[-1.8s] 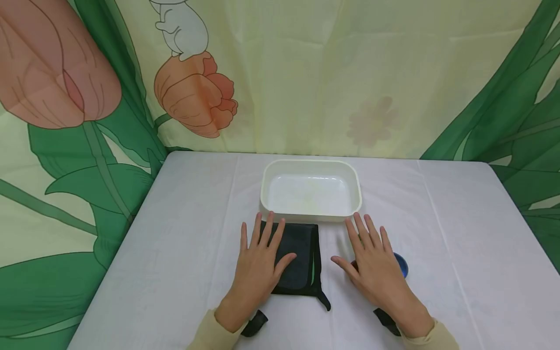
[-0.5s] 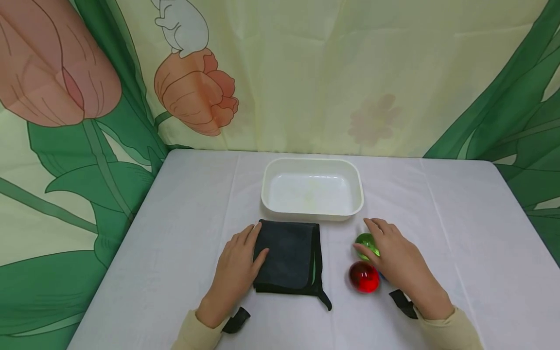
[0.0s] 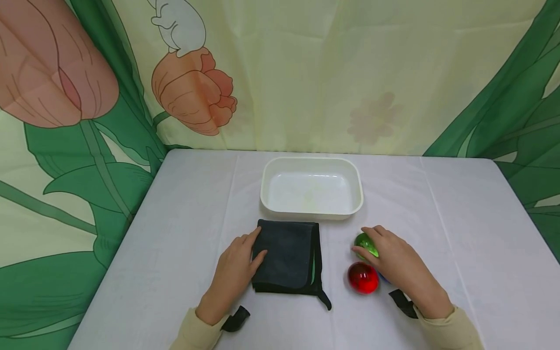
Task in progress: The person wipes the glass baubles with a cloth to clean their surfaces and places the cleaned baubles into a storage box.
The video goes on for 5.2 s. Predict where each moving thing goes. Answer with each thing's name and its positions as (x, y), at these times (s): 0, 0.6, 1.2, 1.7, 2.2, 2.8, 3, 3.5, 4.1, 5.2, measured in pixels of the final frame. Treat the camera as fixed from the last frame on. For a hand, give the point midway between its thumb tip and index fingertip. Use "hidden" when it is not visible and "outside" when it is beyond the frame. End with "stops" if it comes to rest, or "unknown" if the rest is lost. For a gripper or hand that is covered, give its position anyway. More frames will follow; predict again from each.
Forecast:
dark gray cleaning cloth: (287, 257) (287, 258) (288, 257) (287, 256) (284, 254) (287, 253) (289, 253) (294, 254) (300, 253) (299, 252)
green glass bauble: (367, 246) (366, 245) (367, 243) (371, 239) (365, 236) (347, 239) (340, 240) (320, 244) (316, 241) (314, 242)
left hand: (266, 241) (264, 243) (266, 245) (267, 242) (267, 239) (274, 237) (277, 237) (289, 236) (296, 243) (313, 250)
right hand: (362, 242) (361, 243) (364, 239) (367, 234) (361, 234) (343, 239) (335, 241) (314, 244) (312, 241) (310, 242)

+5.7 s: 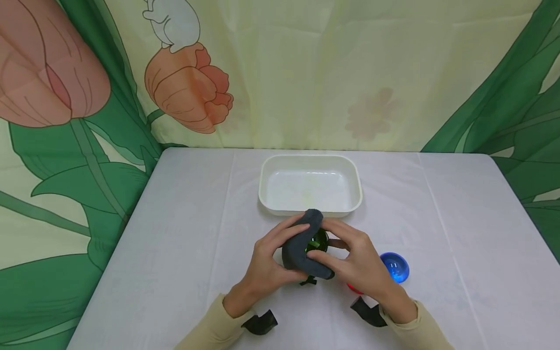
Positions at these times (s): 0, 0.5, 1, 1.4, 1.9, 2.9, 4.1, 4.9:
left hand: (313, 248) (306, 246) (305, 246) (307, 247) (308, 245) (308, 240) (308, 236) (306, 236)
right hand: (312, 240) (320, 239) (321, 247) (321, 248) (323, 242) stops

